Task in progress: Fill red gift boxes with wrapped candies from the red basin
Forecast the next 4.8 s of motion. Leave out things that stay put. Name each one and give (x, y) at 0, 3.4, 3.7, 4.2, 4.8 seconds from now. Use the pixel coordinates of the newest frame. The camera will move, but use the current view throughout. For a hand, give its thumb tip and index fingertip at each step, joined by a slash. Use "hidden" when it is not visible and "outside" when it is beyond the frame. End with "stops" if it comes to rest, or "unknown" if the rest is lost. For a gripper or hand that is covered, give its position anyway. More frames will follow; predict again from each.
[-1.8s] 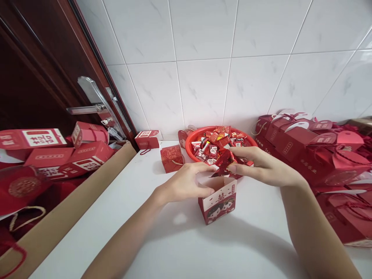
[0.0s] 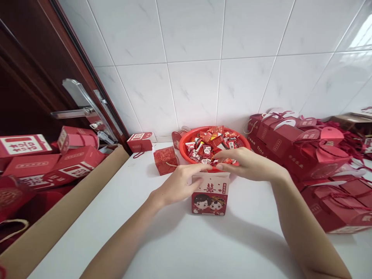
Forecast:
red gift box with cartoon couple: (210, 195) hidden (363, 247) stops
red gift box with rope handle: hidden (139, 191) (205, 212) (209, 217) (205, 213)
left hand: (200, 178)/(213, 170) (144, 174)/(143, 171) (209, 184)/(206, 185) (212, 206)/(212, 178) (186, 188)/(195, 192)
right hand: (217, 167)/(216, 168) (231, 224)/(222, 212) (228, 223)/(221, 201) (222, 209)/(211, 195) (227, 212)/(226, 213)

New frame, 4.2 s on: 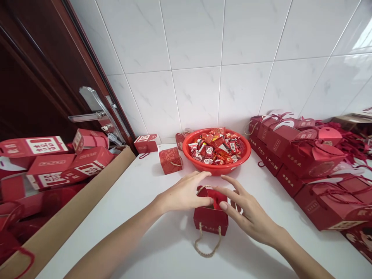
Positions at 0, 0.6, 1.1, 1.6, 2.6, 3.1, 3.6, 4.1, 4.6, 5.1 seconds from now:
red gift box with rope handle: (211, 212) (207, 208) (207, 209) (208, 211) (210, 202) stops
bunch of red and white wrapped candies: hidden hidden hidden hidden hidden hidden (214, 142) (225, 141) stops
left hand: (213, 200)/(214, 176) (190, 184)/(198, 188) (202, 202)/(202, 182) (200, 227)/(207, 185) (208, 160)/(211, 152) (210, 159)/(214, 152) (214, 150)/(219, 137) (200, 140)/(205, 132) (219, 158)/(220, 158) (221, 154)/(214, 157)
right hand: (223, 203)/(212, 190) (228, 206)/(227, 207) (227, 206)/(215, 189) (222, 207)/(216, 185) (218, 151)/(215, 151) (219, 150)/(217, 149) (214, 145)/(216, 146) (225, 140)/(228, 142) (224, 136)/(230, 143) (223, 136)/(229, 142)

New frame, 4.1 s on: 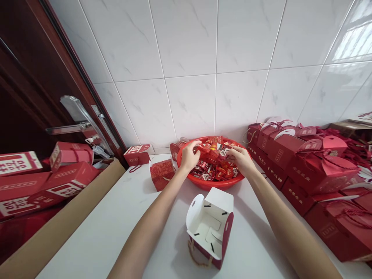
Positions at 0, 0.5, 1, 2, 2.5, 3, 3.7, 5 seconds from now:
left hand: (197, 151)/(203, 142) (218, 172)/(219, 170) (220, 167)/(213, 170) (212, 182)/(222, 171) (211, 181)/(218, 180) (218, 158)/(217, 154) (215, 151)/(202, 157) (215, 167)/(219, 162)

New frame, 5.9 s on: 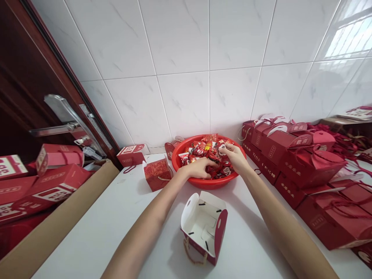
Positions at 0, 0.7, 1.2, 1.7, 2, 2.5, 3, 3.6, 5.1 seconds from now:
bunch of red and white wrapped candies: (222, 150) (223, 149) (232, 146) (238, 146) (237, 146) (237, 146) (237, 145) (231, 145) (234, 147)
left hand: (207, 175)/(220, 172) (213, 171)/(207, 171) (203, 158)/(207, 153) (225, 175)/(230, 172) (220, 163)/(218, 163) (225, 167)/(223, 163) (228, 165)/(227, 164) (232, 147)/(223, 150) (228, 170)/(219, 171)
right hand: (217, 148)/(221, 152) (217, 147)/(221, 151) (227, 142)/(229, 145) (236, 140)/(239, 144) (236, 141)/(238, 144) (236, 141)/(239, 144) (237, 140)/(239, 144) (231, 142)/(233, 142) (234, 139)/(237, 142)

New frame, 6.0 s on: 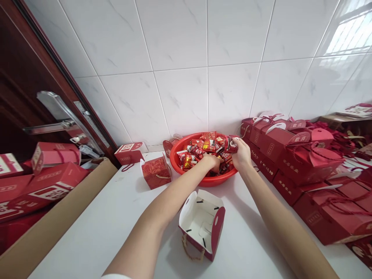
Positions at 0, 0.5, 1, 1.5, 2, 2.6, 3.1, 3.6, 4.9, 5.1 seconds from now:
bunch of red and white wrapped candies: (231, 144) (230, 145) (230, 145) (230, 144) (230, 145) (229, 145) (228, 145) (227, 146) (220, 147) (218, 149)
left hand: (216, 175)/(225, 162) (218, 174)/(226, 159) (218, 173)/(227, 160) (216, 169)/(224, 162) (215, 159)/(217, 155) (199, 151)/(198, 140) (198, 151)/(203, 146) (202, 142)/(202, 145) (206, 146)/(205, 139) (198, 143)/(199, 141)
right hand: (231, 138)/(233, 140) (231, 139)/(233, 139) (231, 138)/(232, 139) (230, 139)/(231, 140) (230, 138)/(232, 141) (229, 138)/(231, 140) (229, 139)/(230, 140) (227, 138)/(228, 140) (221, 139)/(223, 143) (222, 140)/(224, 143)

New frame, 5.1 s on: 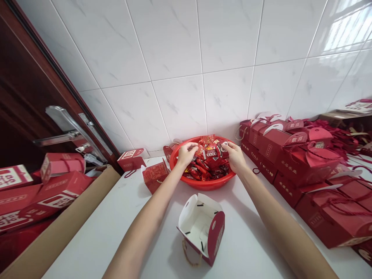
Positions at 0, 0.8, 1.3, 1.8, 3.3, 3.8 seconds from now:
left hand: (198, 148)/(199, 146) (186, 153)/(189, 149) (191, 159)/(196, 150) (196, 155)/(197, 151) (194, 151)/(194, 147) (195, 159)/(201, 159)

